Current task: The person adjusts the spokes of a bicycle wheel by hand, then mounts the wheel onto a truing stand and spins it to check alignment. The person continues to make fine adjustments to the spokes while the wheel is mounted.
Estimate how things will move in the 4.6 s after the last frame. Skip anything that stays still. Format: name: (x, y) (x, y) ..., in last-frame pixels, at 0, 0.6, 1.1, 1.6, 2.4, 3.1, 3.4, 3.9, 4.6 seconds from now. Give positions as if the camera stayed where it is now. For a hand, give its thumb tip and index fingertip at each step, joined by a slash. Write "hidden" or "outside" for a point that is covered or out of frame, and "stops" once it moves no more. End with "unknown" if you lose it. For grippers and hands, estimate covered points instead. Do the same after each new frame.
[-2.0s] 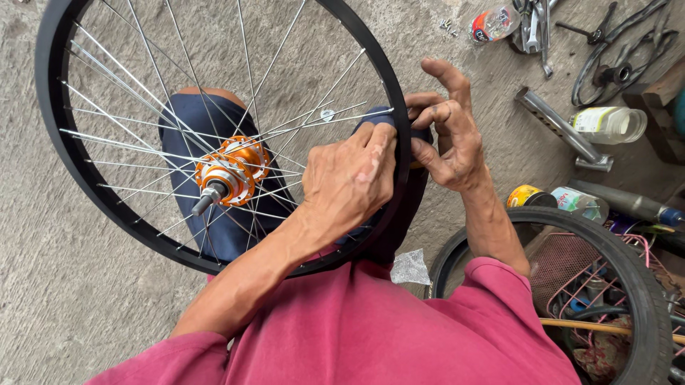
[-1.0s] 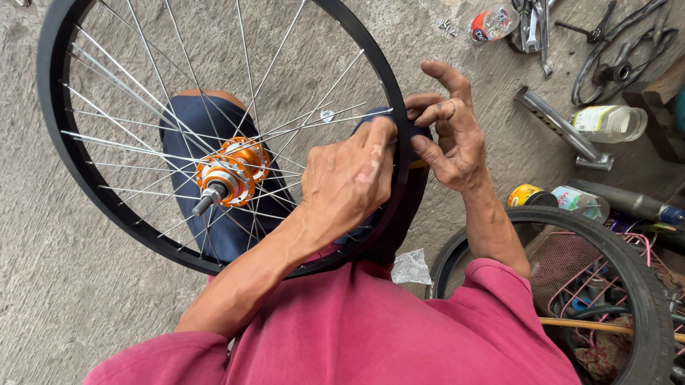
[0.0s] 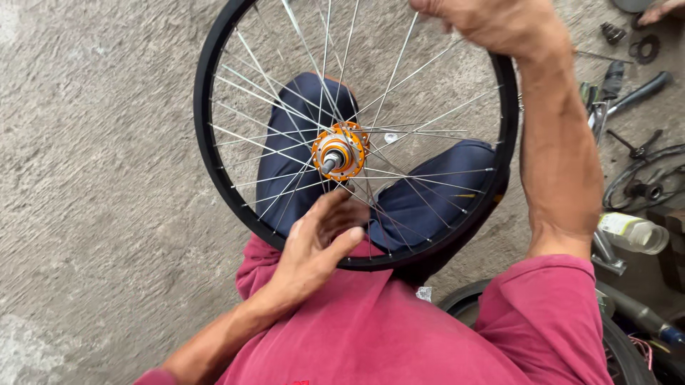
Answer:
black bicycle wheel with orange hub: (341, 150) (366, 118) (369, 118) (368, 118) (352, 132) (354, 152) (352, 153) (364, 159) (391, 165)
left hand: (359, 237)/(351, 193) (349, 157)/(334, 145) (356, 156)/(343, 147) (366, 157)/(349, 156) (355, 185)/(341, 183) (400, 214)/(418, 193) (409, 214)/(428, 191) (436, 251)/(441, 236) (476, 222)/(464, 216)
right hand: outside/(429, 3) (508, 118)/(538, 89) (469, 109)/(461, 99) (384, 162)/(383, 150) (426, 183)/(445, 175) (434, 196)/(446, 210) (448, 204)/(451, 195) (441, 263)/(447, 256) (512, 123)/(517, 114)

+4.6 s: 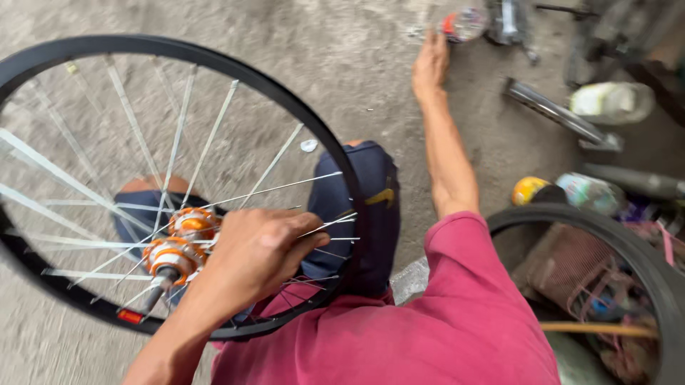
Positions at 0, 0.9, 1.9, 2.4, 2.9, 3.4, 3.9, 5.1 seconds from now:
black bicycle wheel with orange hub: (184, 237) (177, 228) (184, 227) (180, 232) (181, 227) (178, 229) (181, 230) (198, 211)
left hand: (328, 237)/(320, 231) (314, 223)/(307, 220) (315, 229)/(310, 219) (317, 242)/(310, 215) (318, 253)/(328, 228) (332, 250)/(338, 235) (338, 249)/(343, 232) (347, 239)/(354, 221)
right hand: (430, 37)/(432, 22) (403, 165)/(406, 167) (359, 224)/(372, 212) (364, 220)/(362, 222) (369, 217)/(364, 216) (365, 220)/(363, 218) (358, 226)/(366, 221) (420, 37)/(423, 28)

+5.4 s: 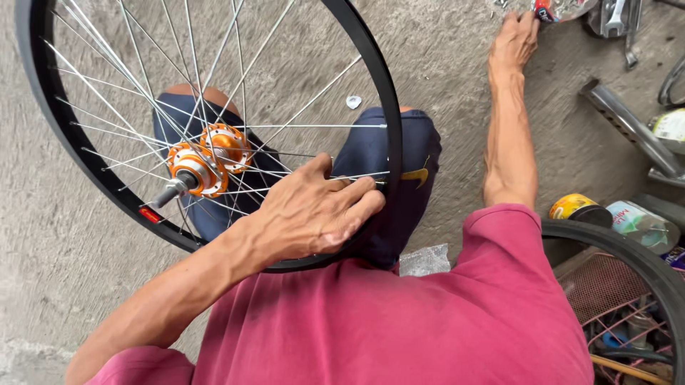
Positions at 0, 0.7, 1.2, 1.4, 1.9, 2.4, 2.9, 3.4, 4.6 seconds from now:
black bicycle wheel with orange hub: (211, 157) (199, 167) (195, 169) (192, 167) (183, 175) (190, 165) (191, 164) (190, 165) (210, 153)
left hand: (356, 223)/(364, 206) (350, 228)/(354, 212) (341, 225)/(346, 210) (340, 221)/(344, 207) (313, 209)/(336, 186) (316, 204)/(331, 168) (316, 206)/(330, 170) (324, 194)/(334, 173) (348, 181)/(349, 167)
right hand: (502, 11)/(503, 9) (457, 72)/(460, 71) (433, 109)/(436, 107) (432, 110)/(434, 109) (433, 135)/(431, 131) (368, 174)/(383, 162) (373, 171)/(382, 152) (377, 165)/(383, 152) (377, 168)/(378, 161)

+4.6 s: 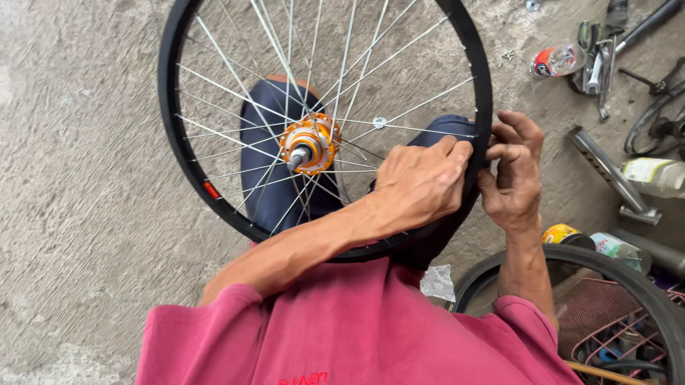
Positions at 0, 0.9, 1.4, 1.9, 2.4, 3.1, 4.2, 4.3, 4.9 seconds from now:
black bicycle wheel with orange hub: (310, 141) (308, 143) (313, 143) (315, 143) (316, 143) (317, 143) (304, 145) (299, 143) (327, 119)
left hand: (460, 170)/(458, 158) (462, 168)/(459, 156) (464, 168)/(462, 156) (464, 168)/(462, 156) (462, 169)/(462, 154) (463, 170)/(463, 157) (324, 236)/(314, 209) (316, 236)/(301, 198) (327, 171)/(303, 164)
right hand: (477, 161)/(482, 154) (469, 165)/(481, 158) (466, 171)/(481, 161) (465, 174)/(483, 158) (467, 176)/(483, 161) (472, 175)/(482, 161) outside outside (458, 78)/(459, 60)

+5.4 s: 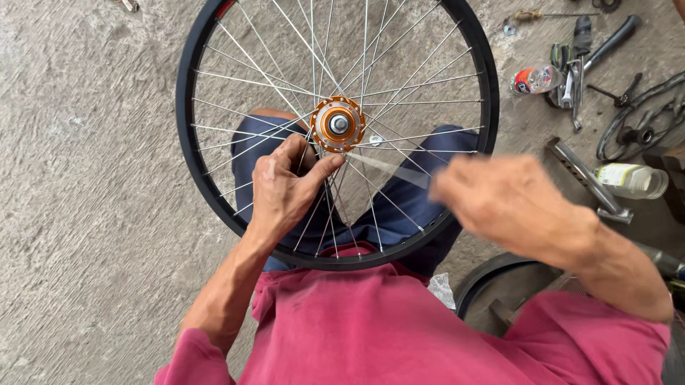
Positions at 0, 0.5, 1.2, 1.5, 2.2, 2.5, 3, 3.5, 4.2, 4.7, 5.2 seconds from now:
black bicycle wheel with orange hub: (337, 124) (343, 130) (343, 128) (344, 128) (328, 157) (334, 164) (337, 179) (342, 169) (322, 179) stops
left hand: (338, 161)/(305, 171) (342, 167)/(303, 177) (345, 170)/(304, 176) (346, 172)/(304, 178) (352, 238)/(342, 231) (397, 219)/(413, 195) (391, 219)/(429, 195) (434, 218)/(418, 210) (444, 209)/(425, 200) (439, 210)/(421, 201) (437, 210)/(420, 200)
right hand: (444, 178)/(441, 167) (412, 153)/(415, 147) (354, 167)/(352, 178) (384, 189)/(389, 201) (421, 181)/(444, 170) (437, 197)/(442, 185) (514, 105)/(506, 114) (475, 78)/(474, 80) (459, 219)/(474, 218) (451, 222)/(473, 210) (447, 224)/(468, 210)

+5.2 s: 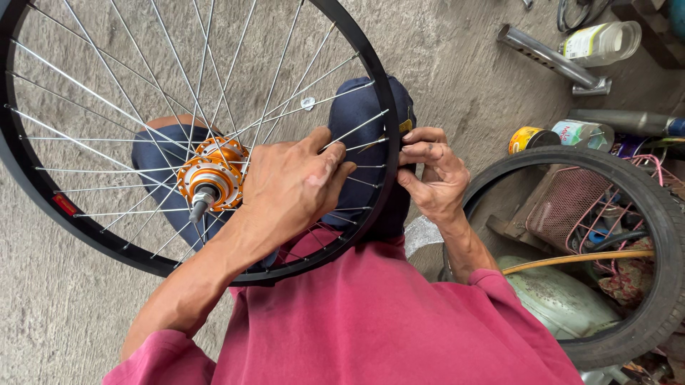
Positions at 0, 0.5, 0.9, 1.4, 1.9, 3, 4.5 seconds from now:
black bicycle wheel with orange hub: (215, 171) (213, 172) (214, 172) (213, 168) (213, 168) (214, 169) (244, 137)
left hand: (352, 169)/(334, 162) (352, 170)/(331, 165) (354, 169)/(334, 162) (370, 188)/(380, 166) (368, 193)/(376, 166) (374, 187)/(377, 168) (392, 167)/(395, 148)
right hand: (393, 173)/(407, 153) (392, 176)/(406, 156) (392, 171)/(405, 151) (393, 169)/(409, 149) (391, 171)/(406, 152) (392, 174)/(409, 156) outside

